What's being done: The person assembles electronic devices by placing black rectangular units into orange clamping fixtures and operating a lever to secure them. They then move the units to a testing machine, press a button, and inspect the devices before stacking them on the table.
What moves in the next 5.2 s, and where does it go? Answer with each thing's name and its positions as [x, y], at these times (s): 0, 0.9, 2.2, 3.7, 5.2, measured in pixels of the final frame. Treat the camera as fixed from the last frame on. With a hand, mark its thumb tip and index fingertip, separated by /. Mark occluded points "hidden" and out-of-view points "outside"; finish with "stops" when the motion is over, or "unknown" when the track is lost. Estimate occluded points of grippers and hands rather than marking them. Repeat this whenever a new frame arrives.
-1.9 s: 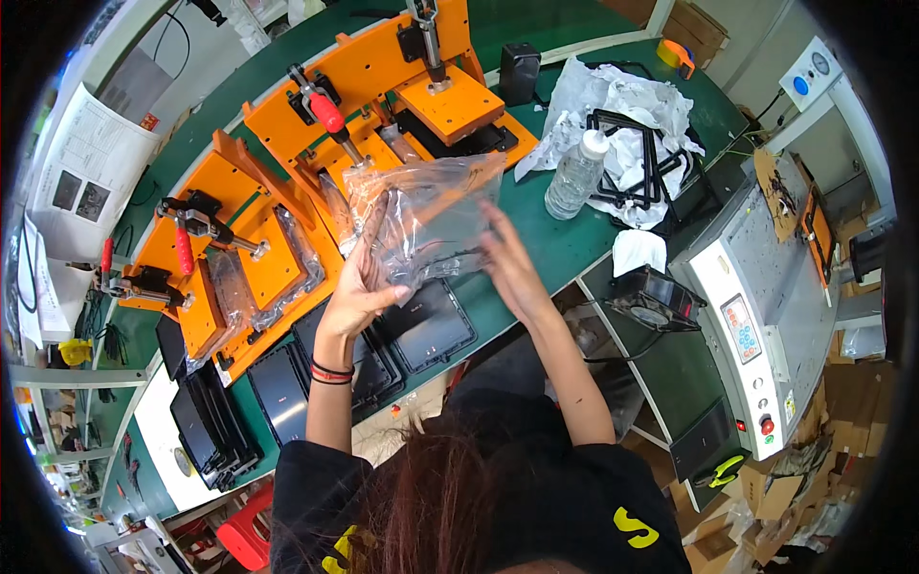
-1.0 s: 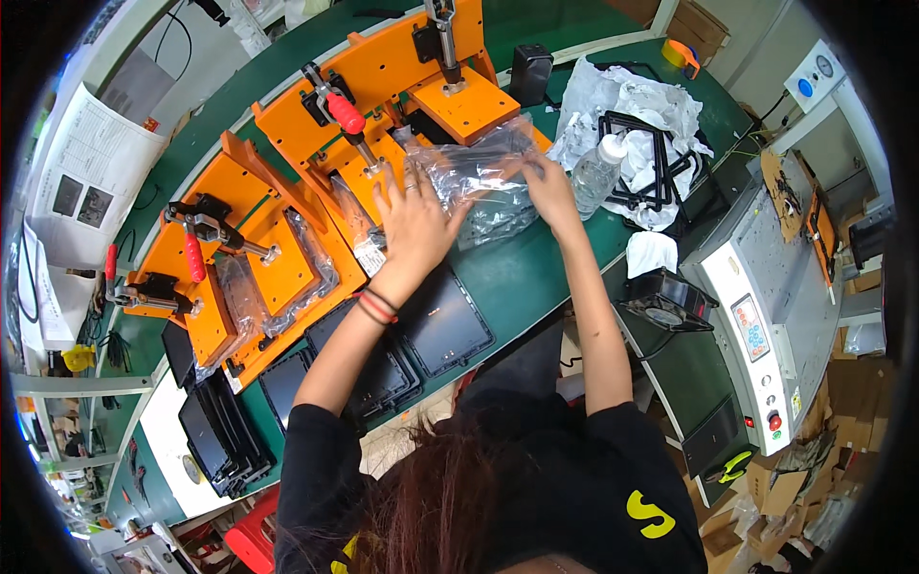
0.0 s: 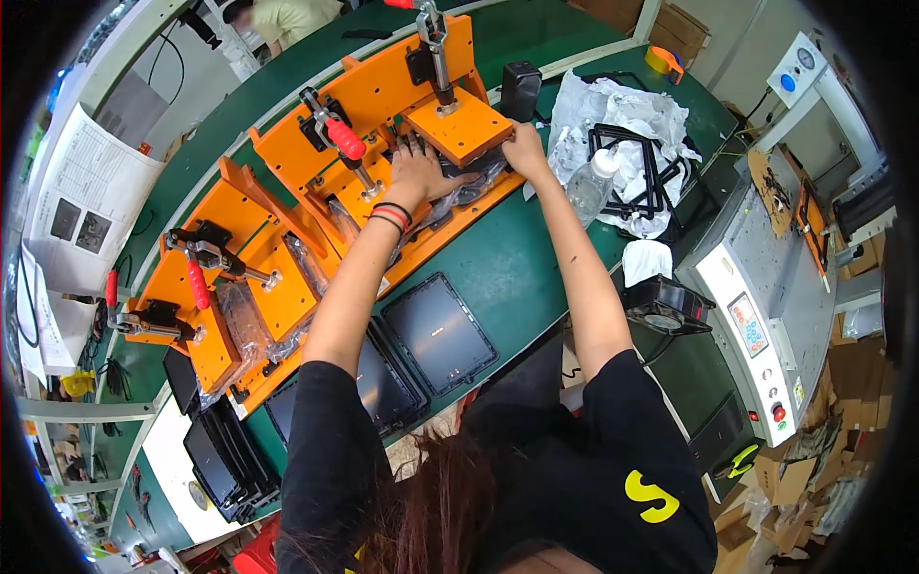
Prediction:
left hand: [473, 177]/[424, 133] [481, 186]/[438, 141] [460, 155]/[467, 139] [478, 197]/[437, 143] [793, 209]/[787, 189]
right hand: [503, 138]/[498, 123] [518, 134]/[518, 130] [494, 132]/[486, 114] [491, 164]/[496, 159] outside

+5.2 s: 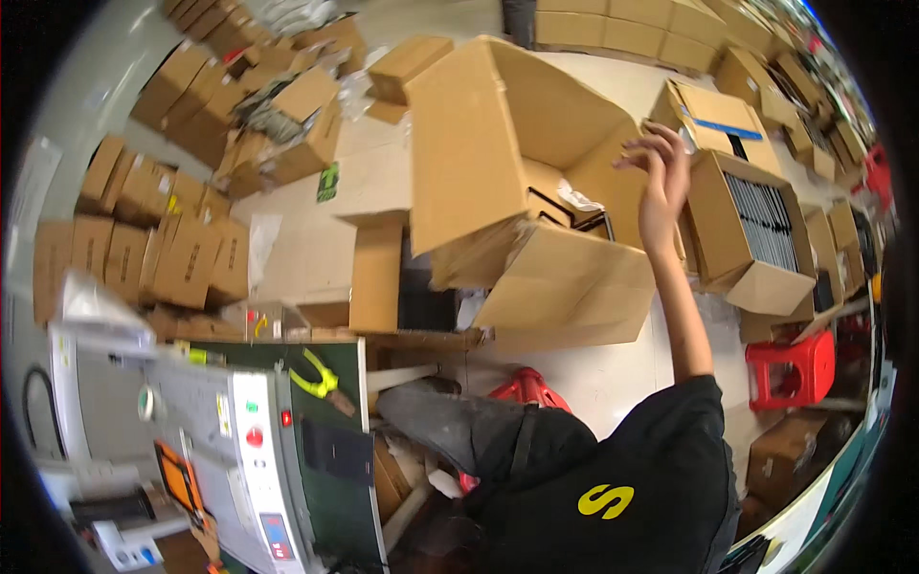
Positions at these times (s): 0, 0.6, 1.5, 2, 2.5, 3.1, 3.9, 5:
black rectangular plastic frame: [179, 481] [179, 481] [179, 481] [186, 486] [210, 545] outside outside outside
black rectangular plastic frame: [551, 210] [553, 241] [511, 94] [423, 436] [203, 430] [207, 501] [201, 486] [190, 496]
left hand: outside [200, 538]/[188, 538] [175, 500]/[182, 517] [181, 512]/[188, 508] [207, 564]/[203, 541] outside outside outside
right hand: [656, 149]/[649, 127] [550, 238]/[553, 226] [518, 40]/[512, 44] [388, 415]/[351, 389] [178, 437]/[156, 381] [233, 525]/[224, 514] [222, 515]/[208, 515] [270, 426]/[245, 409]

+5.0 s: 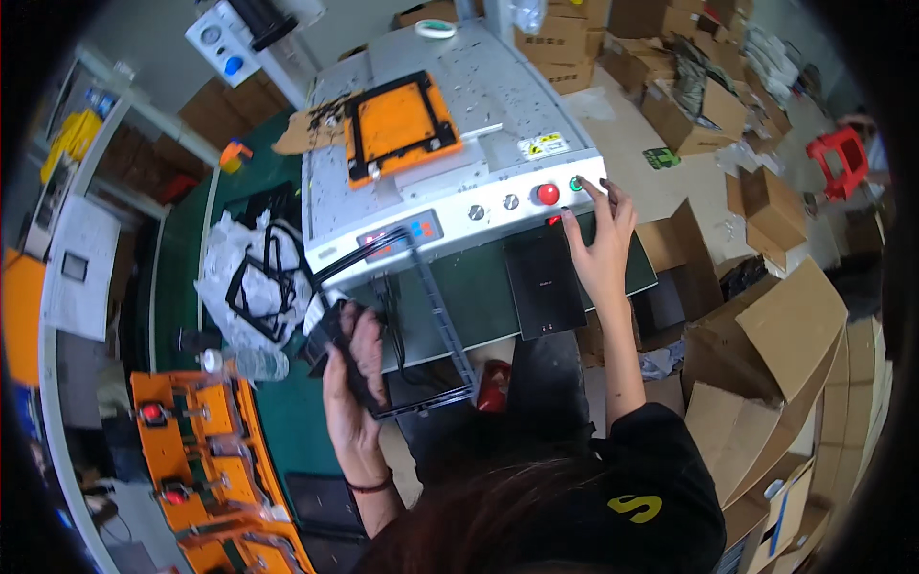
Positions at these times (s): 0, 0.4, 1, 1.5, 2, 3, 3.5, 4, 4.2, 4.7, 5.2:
black rectangular plastic frame: [393, 323] [490, 363] [388, 408] [396, 379] [445, 337] [437, 350] [439, 350] [455, 372] [421, 381] [332, 451] [300, 486]
flat black panel: [544, 280] [544, 280] [544, 280] [549, 287] [557, 270] [426, 347] [424, 353] [441, 372] [403, 386] [313, 465] [284, 501]
left hand: [324, 348]/[346, 310] [407, 371]/[506, 364] [337, 436]/[417, 354] [350, 380]/[421, 327] [401, 354]/[466, 291] [401, 389]/[443, 282] [382, 349]/[445, 290] [370, 396]/[412, 365] [374, 412]/[367, 389] [313, 484]/[309, 471] [326, 524]/[287, 518]
right hand: [573, 215]/[586, 182] [559, 286]/[428, 244] [535, 335]/[571, 295] [564, 342]/[596, 291] [638, 330]/[561, 297] [490, 434]/[469, 368] [509, 373]/[514, 303] [456, 340]/[441, 319] [407, 348]/[393, 329] [298, 446]/[285, 427] [310, 508]/[288, 466]

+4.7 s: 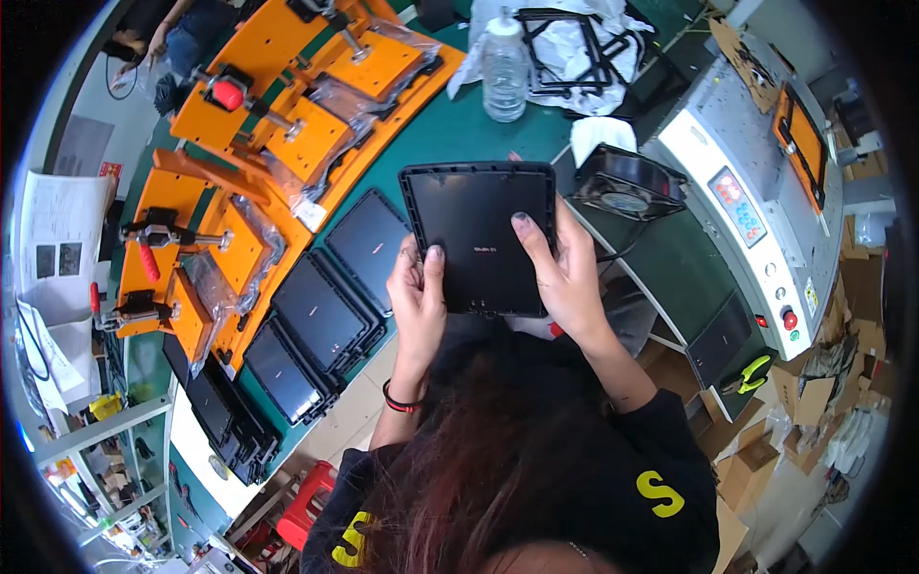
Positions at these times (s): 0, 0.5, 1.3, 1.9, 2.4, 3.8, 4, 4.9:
black rectangular plastic frame: [481, 238] [387, 223] [405, 215] [414, 241] [426, 222] [358, 172] [350, 160] [345, 165]
flat black panel: [481, 241] [378, 227] [399, 220] [407, 245] [418, 224] [355, 171] [347, 160] [344, 165]
red-handled toggle clamp with orange plate: [233, 98] [233, 98] [233, 98] [233, 98] [233, 98] [235, 74] [222, 75] [222, 75]
clear plastic bag: [337, 148] [337, 148] [337, 148] [337, 148] [337, 148] [337, 148] [337, 148] [306, 170]
left hand: [436, 249]/[441, 231] [387, 298]/[331, 241] [400, 287]/[354, 242] [340, 243]/[343, 216] [340, 216]/[331, 200] [161, 39]/[157, 39] [173, 101]/[165, 103] [251, 160]/[270, 155]
right hand: [516, 217]/[512, 179] [414, 276]/[429, 203] [443, 272]/[456, 200] [460, 287]/[461, 210] [464, 274]/[450, 236] [353, 176]/[345, 166] [336, 166]/[334, 160] [332, 153]/[332, 167]

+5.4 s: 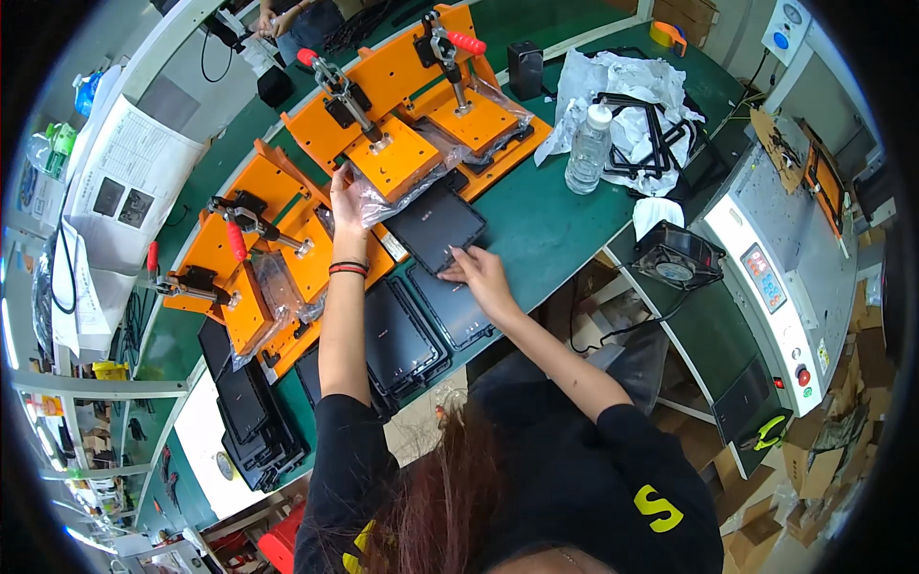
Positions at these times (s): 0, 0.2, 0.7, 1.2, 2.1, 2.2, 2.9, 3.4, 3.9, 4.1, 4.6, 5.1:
black rectangular plastic frame: [435, 225] [457, 240] [466, 285] [459, 286] [459, 284] [459, 284] [459, 284] [466, 286] [470, 284] [476, 285] [457, 285] [450, 285]
flat black panel: [435, 225] [457, 240] [466, 285] [459, 286] [459, 284] [459, 284] [459, 284] [466, 286] [470, 284] [476, 285] [457, 285] [450, 285]
red-handled toggle clamp with orange plate: [339, 89] [339, 89] [339, 89] [339, 89] [356, 91] [362, 108] stops
clear plastic bag: [404, 197] [406, 196] [407, 194] [428, 200] stops
left hand: [338, 165]/[365, 153] [337, 167]/[361, 150] [340, 157]/[361, 138] [340, 173]/[361, 179] [244, 47]/[258, 23] [329, 45]/[340, 35] [450, 244]/[440, 212] [467, 254]/[445, 215] [475, 238]/[448, 200] [481, 244]/[456, 206] [387, 307]/[368, 294] [263, 400]/[234, 411]
right hand: [456, 247]/[448, 260] [486, 276]/[475, 287] [514, 318]/[496, 292] [504, 329]/[478, 306] [519, 334]/[521, 297] [521, 333]/[522, 298] [481, 338]/[501, 334] [480, 331]/[495, 332] [485, 328]/[501, 329] [500, 321]/[512, 319] [481, 267]/[482, 232] [491, 249]/[487, 222]

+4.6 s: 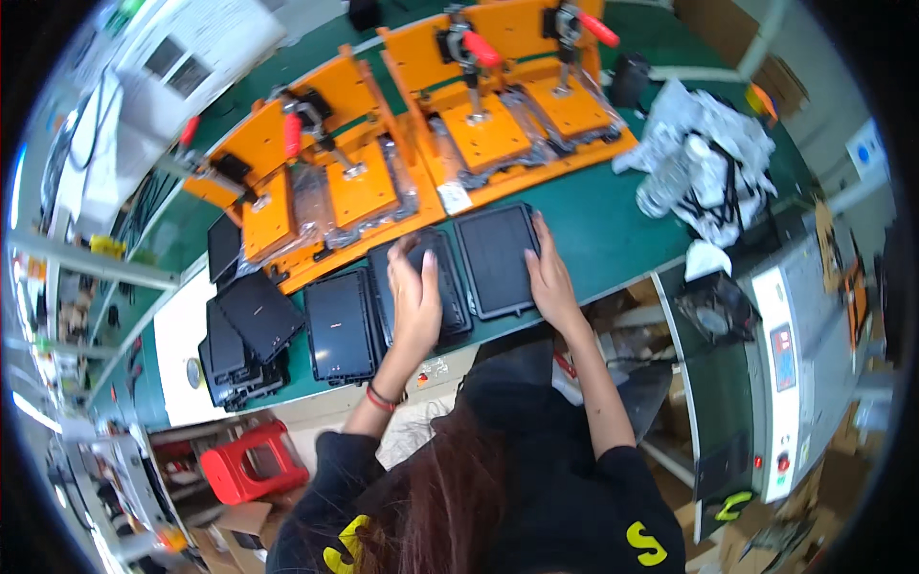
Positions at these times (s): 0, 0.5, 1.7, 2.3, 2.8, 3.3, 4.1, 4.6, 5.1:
black rectangular plastic frame: [856, 298] [856, 298] [856, 298] [856, 298] [856, 298] [856, 298] [856, 298] [839, 305] [842, 315]
black tablet back cover: [260, 314] [246, 314] [229, 329] [232, 330] hidden hidden hidden hidden hidden
left hand: [427, 258]/[409, 238] [256, 318]/[222, 322] [209, 311]/[175, 301] [215, 311]/[187, 297] [644, 329]/[647, 289] [847, 225]/[833, 211] [858, 239]/[851, 231] [845, 254]/[839, 257] [846, 280]/[840, 287]
right hand: [530, 250]/[541, 216] [546, 235]/[548, 208] [545, 242]/[548, 217] [539, 244]/[545, 222] [666, 400]/[688, 386] outside outside outside unknown

